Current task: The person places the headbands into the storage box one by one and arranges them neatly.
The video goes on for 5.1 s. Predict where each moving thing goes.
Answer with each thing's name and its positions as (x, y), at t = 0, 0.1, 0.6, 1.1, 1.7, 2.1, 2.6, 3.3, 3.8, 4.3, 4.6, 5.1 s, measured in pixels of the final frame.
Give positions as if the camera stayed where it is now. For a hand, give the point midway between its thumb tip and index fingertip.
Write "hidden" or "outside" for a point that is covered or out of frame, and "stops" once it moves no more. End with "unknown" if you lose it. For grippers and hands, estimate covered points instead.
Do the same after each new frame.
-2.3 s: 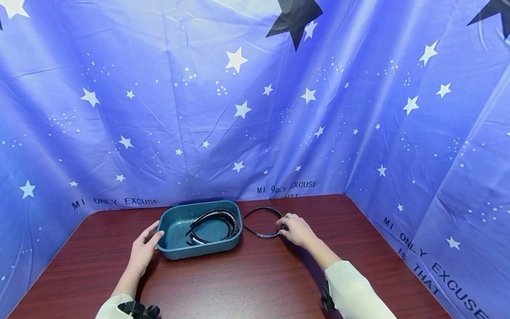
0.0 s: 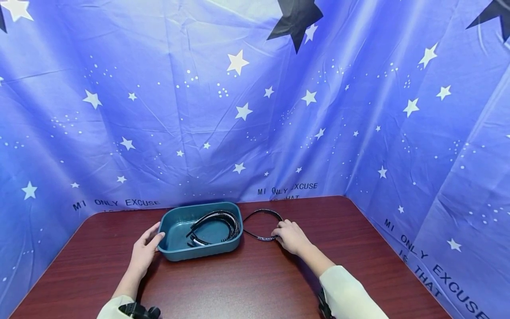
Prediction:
black headband with blue decoration: (264, 224) (264, 224) (265, 220) (268, 216) (268, 213) (266, 211) (262, 210) (256, 209) (250, 211) (243, 213) (238, 214) (229, 216)
right hand: (278, 239) (278, 238) (280, 231) (283, 227) (284, 224) (281, 222) (277, 220) (271, 220) (266, 221) (258, 223) (253, 225) (245, 228)

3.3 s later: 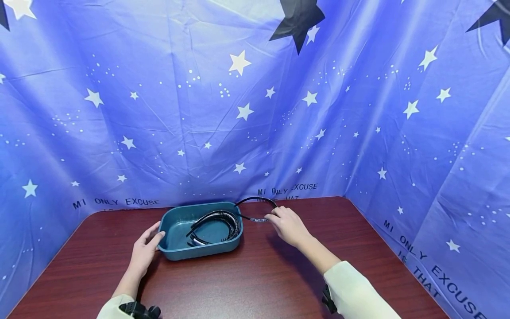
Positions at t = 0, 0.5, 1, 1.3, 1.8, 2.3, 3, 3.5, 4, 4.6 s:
black headband with blue decoration: (257, 209) (251, 211) (244, 213) (239, 214) (230, 216) (221, 219) (216, 223) stops
right hand: (271, 220) (266, 221) (258, 223) (253, 225) (245, 227) (237, 230) (231, 235) (231, 237) (230, 238) (242, 232)

